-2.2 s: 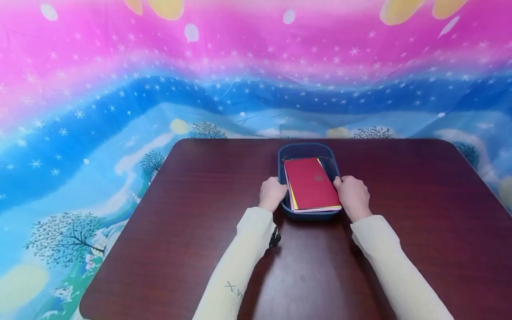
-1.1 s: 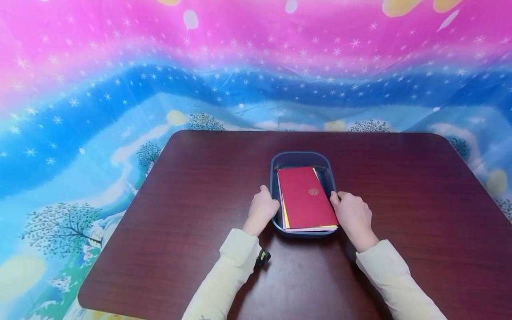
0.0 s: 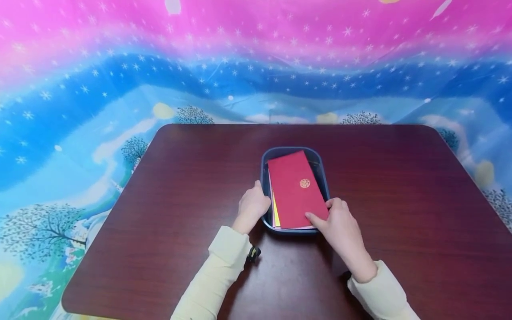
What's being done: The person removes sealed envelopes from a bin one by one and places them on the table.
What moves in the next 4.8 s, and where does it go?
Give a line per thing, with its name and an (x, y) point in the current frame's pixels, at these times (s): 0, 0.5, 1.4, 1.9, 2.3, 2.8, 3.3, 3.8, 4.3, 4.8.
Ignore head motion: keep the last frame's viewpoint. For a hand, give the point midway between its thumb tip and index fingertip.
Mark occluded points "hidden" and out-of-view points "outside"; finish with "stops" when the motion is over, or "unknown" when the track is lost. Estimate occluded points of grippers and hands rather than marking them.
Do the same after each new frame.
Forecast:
red envelope: (296, 189) (354, 143) (334, 151) stops
yellow envelope: (275, 213) (275, 213) (275, 213) (275, 213) (275, 213) (275, 213) (275, 213) (294, 193) (296, 192) (306, 173)
right hand: (321, 213) (359, 174) (352, 172) (351, 173) (351, 172) (351, 168) (332, 180) (318, 215) (321, 214) (332, 199)

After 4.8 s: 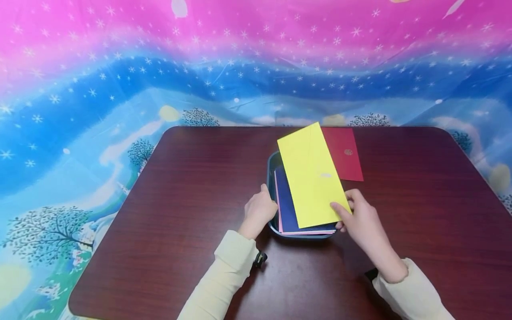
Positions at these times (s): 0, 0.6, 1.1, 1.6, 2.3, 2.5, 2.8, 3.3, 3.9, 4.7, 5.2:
yellow envelope: (314, 176) (373, 151) (385, 157) (384, 155) stops
navy blue envelope: (288, 204) (288, 204) (288, 204) (288, 204) (288, 204) (288, 204) (288, 204) (288, 204) (288, 204) (305, 195) (331, 193)
right hand: (341, 202) (393, 174) (406, 175) (407, 177) (405, 177) (405, 177) (405, 177) (395, 168) (327, 194) (326, 201) (353, 200)

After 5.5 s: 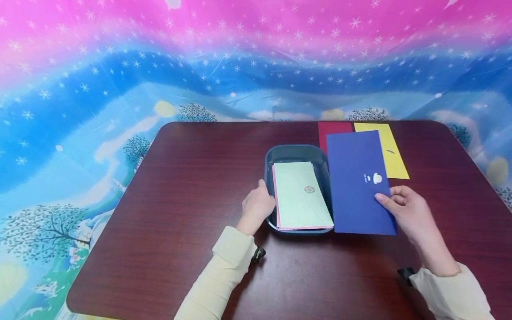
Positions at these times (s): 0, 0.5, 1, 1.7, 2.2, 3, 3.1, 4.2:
navy blue envelope: (359, 182) (365, 215) (357, 222) stops
pale green envelope: (302, 195) (302, 195) (302, 195) (302, 195) (302, 195) (304, 193) (305, 193) (322, 186)
right hand: (385, 195) (389, 224) (380, 233) (376, 234) (373, 229) (324, 212) (324, 215) (349, 196)

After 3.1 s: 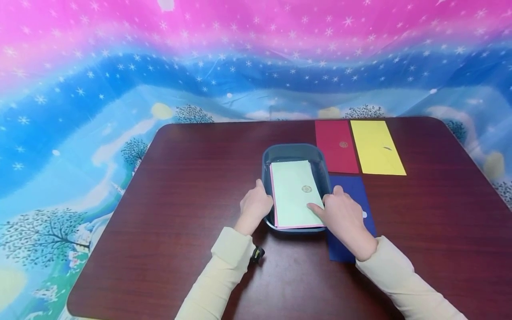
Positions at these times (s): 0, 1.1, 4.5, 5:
pale green envelope: (298, 193) (316, 184) hidden hidden
right hand: (321, 213) (345, 194) unknown

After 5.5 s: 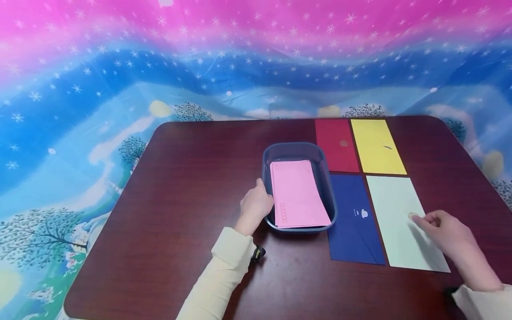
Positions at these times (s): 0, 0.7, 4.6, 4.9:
right hand: (417, 218) (326, 209) unknown

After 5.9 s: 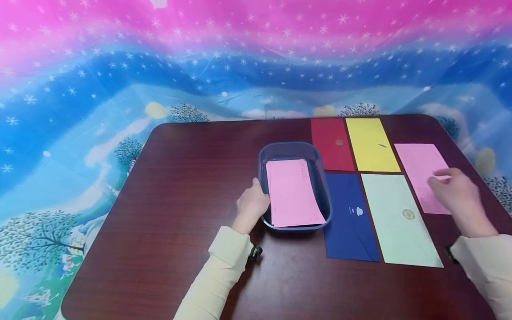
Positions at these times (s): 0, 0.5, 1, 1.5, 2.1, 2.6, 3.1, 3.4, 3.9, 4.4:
pink envelope: (293, 192) (293, 192) (293, 192) (293, 192) (292, 192) (294, 191) (283, 177) (254, 144) (242, 144) (243, 147)
left hand: (261, 185) (262, 186) (262, 186) (266, 187) (285, 214) (280, 203) (258, 176) (232, 159) (227, 155) (233, 163)
right hand: (439, 178) (331, 191) (332, 199) (332, 201) stops

